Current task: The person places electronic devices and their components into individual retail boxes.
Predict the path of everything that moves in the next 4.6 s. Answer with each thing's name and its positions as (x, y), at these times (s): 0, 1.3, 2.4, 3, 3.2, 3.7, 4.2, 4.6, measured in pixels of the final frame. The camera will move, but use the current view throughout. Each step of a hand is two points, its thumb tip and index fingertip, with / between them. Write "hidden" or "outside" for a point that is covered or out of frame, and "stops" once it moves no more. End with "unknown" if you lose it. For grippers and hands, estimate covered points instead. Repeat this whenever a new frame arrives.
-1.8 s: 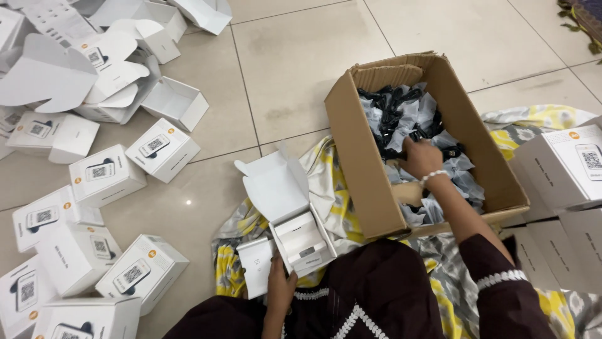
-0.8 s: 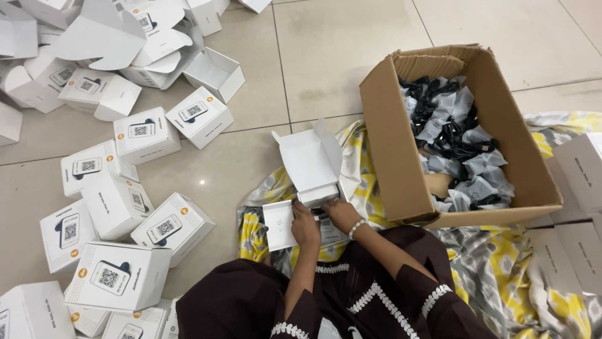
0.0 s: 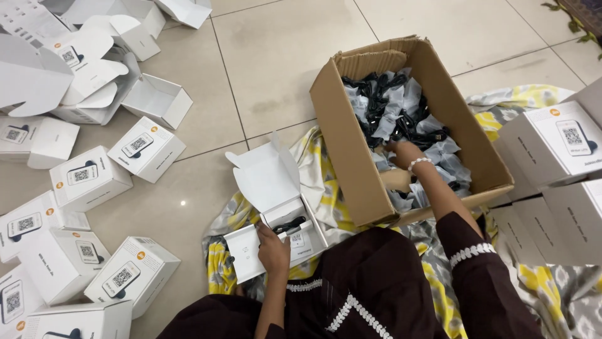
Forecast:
white retail box with hinged lid: (290, 226) (283, 241) (283, 241) (283, 241) (283, 241) (288, 234) (283, 224) (282, 222)
coiled black cable: (290, 225) (285, 244) stops
adapter in translucent bag: hidden (339, 215) (302, 242) (307, 247) (306, 265) (316, 212) (291, 224) (288, 223)
left hand: (289, 237)/(258, 223) (332, 206)/(322, 190) (293, 240)/(283, 220) (315, 270)/(297, 233) (312, 275)/(302, 255) (293, 244)/(266, 214) (279, 229)/(265, 210) (279, 230)/(265, 210)
right hand: (391, 148)/(387, 144) (344, 232)/(347, 207) (305, 249)/(301, 233) (316, 234)/(321, 224) (313, 251)/(307, 247) (318, 211)/(329, 207) (295, 221)/(301, 214) (295, 221)/(299, 214)

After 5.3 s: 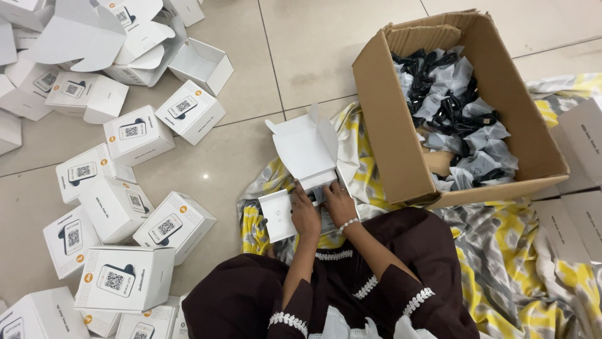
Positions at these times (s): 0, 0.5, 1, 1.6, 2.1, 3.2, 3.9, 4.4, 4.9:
white cardboard insert: (277, 216) (285, 215) (285, 241) (323, 211) (321, 210) (321, 199) (324, 203) (325, 199) (322, 195)
left hand: (308, 201)/(295, 181) (278, 204)/(269, 186) (281, 225)/(279, 216) (314, 240)/(293, 190) (301, 232)/(290, 180) (307, 220)/(291, 180) (314, 216)/(297, 178) (316, 221)/(298, 182) (320, 208)/(282, 176)
right hand: (323, 206)/(325, 188) (326, 207)/(328, 192) (292, 223)/(293, 190) (353, 196)/(339, 177) (357, 217)/(339, 167) (344, 204)/(325, 171) (347, 202)/(330, 173) (342, 210)/(331, 180) (332, 205)/(342, 157)

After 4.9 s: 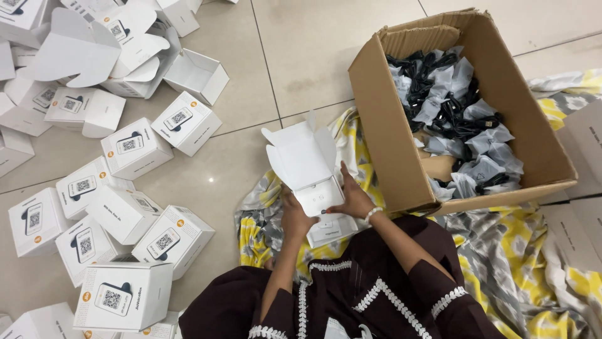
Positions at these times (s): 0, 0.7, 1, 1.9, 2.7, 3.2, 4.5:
white retail box with hinged lid: (318, 200) (320, 200) (323, 203) (327, 220) (324, 211) (314, 206) (321, 227)
left hand: (320, 215)/(280, 183) (301, 204)/(294, 188) (308, 210)/(301, 197) (319, 242)/(301, 207) (302, 207)/(291, 186) (295, 203)/(283, 187) (315, 254)/(306, 208)
right hand: (331, 211)/(340, 163) (340, 192)/(340, 169) (338, 205)/(334, 191) (351, 240)/(342, 201) (341, 193)/(347, 192) (330, 193)/(329, 172) (347, 244)/(333, 208)

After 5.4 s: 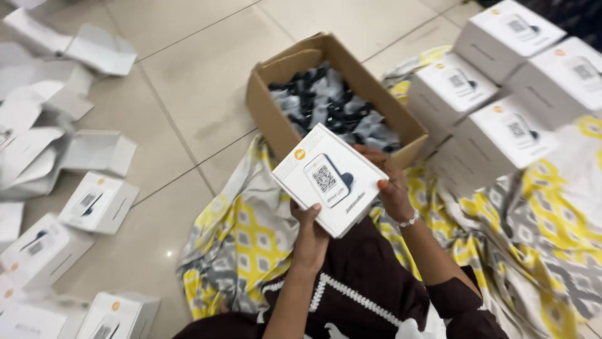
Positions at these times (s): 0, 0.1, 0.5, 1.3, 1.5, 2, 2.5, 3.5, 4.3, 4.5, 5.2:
white retail box with hinged lid: (329, 181) (377, 154) (434, 88) (459, 61) (419, 101) stops
white cardboard insert: hidden hidden hidden hidden hidden hidden hidden hidden (260, 228) (267, 227) (220, 223)
white retail box with QR picture: outside outside outside outside outside outside outside (266, 227) (250, 216) (252, 216) (261, 225)
left hand: (317, 208)/(297, 188) (373, 176)/(347, 165) (440, 97)/(396, 97) (396, 184)/(396, 172) (325, 217)/(322, 206) outside outside (244, 238)/(231, 235) (260, 246)/(234, 231) (271, 239)/(255, 216) (239, 241)/(202, 223)
right hand: (380, 182)/(363, 158) (428, 158)/(425, 145) (476, 93)/(486, 85) (431, 93)/(452, 79) (294, 157)/(287, 152) (130, 330)/(129, 329) (106, 323)/(106, 306) (282, 225)/(280, 215) (238, 144)/(238, 145) (240, 163)/(253, 137) (282, 227)/(280, 207)

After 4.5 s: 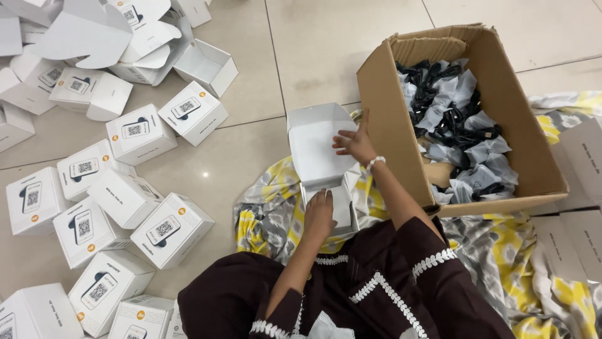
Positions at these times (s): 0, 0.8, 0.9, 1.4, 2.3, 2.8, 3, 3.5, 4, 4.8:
white cardboard insert: (335, 208) (300, 186) (273, 197) (279, 214) stops
white retail box with QR picture: (326, 191) (328, 203) (326, 200) (320, 195) (328, 201) (327, 201) (328, 199) (327, 195) (327, 197) (328, 204)
coiled black cable: hidden hidden hidden hidden hidden hidden (453, 109) (330, 205) (318, 199) (326, 198)
left hand: (333, 221)/(328, 192) (307, 210)/(281, 176) (286, 215)/(258, 193) (332, 228)/(302, 197) (319, 236)/(303, 208) (315, 237)/(299, 209) (327, 231)/(298, 201) (321, 214)/(303, 195) (320, 213)/(304, 195) (321, 218)/(302, 201)
right hand: (340, 135)/(362, 114) (347, 214)/(352, 194) (346, 212)/(349, 192) (333, 213)/(329, 190) (436, 147)/(440, 143) (430, 141)/(431, 140) (453, 120)/(451, 111) (339, 198)/(342, 196) (333, 200)/(332, 197) (432, 172)/(425, 154)

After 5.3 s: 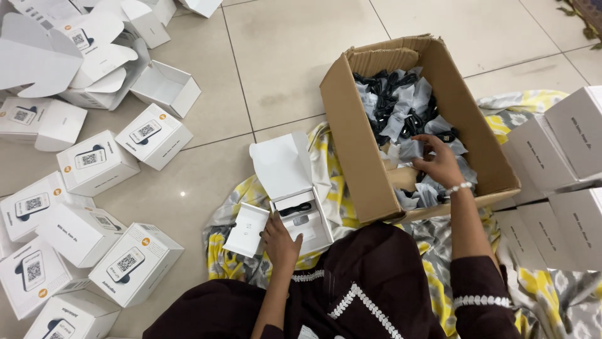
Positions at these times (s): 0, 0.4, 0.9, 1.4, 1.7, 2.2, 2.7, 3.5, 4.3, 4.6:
adapter in translucent bag: (410, 151) (315, 211) (308, 249) (319, 272) (302, 252) (326, 226) (307, 230) (299, 221) stops
left hand: (299, 234)/(274, 210) (301, 213)/(308, 206) (307, 260)/(297, 244) (319, 284)/(313, 257) (303, 256)/(297, 245) (297, 235)/(280, 218) (280, 226)/(270, 203) (285, 226)/(283, 203) (285, 222)/(286, 217) (285, 221)/(287, 219)
right hand: (411, 162)/(412, 142) (324, 234)/(335, 204) (309, 241)/(308, 236) (316, 256)/(315, 250) (310, 263)/(310, 240) (323, 238)/(329, 220) (307, 239)/(313, 223) (297, 231)/(306, 216) (301, 231)/(304, 219) (302, 226)/(304, 216)

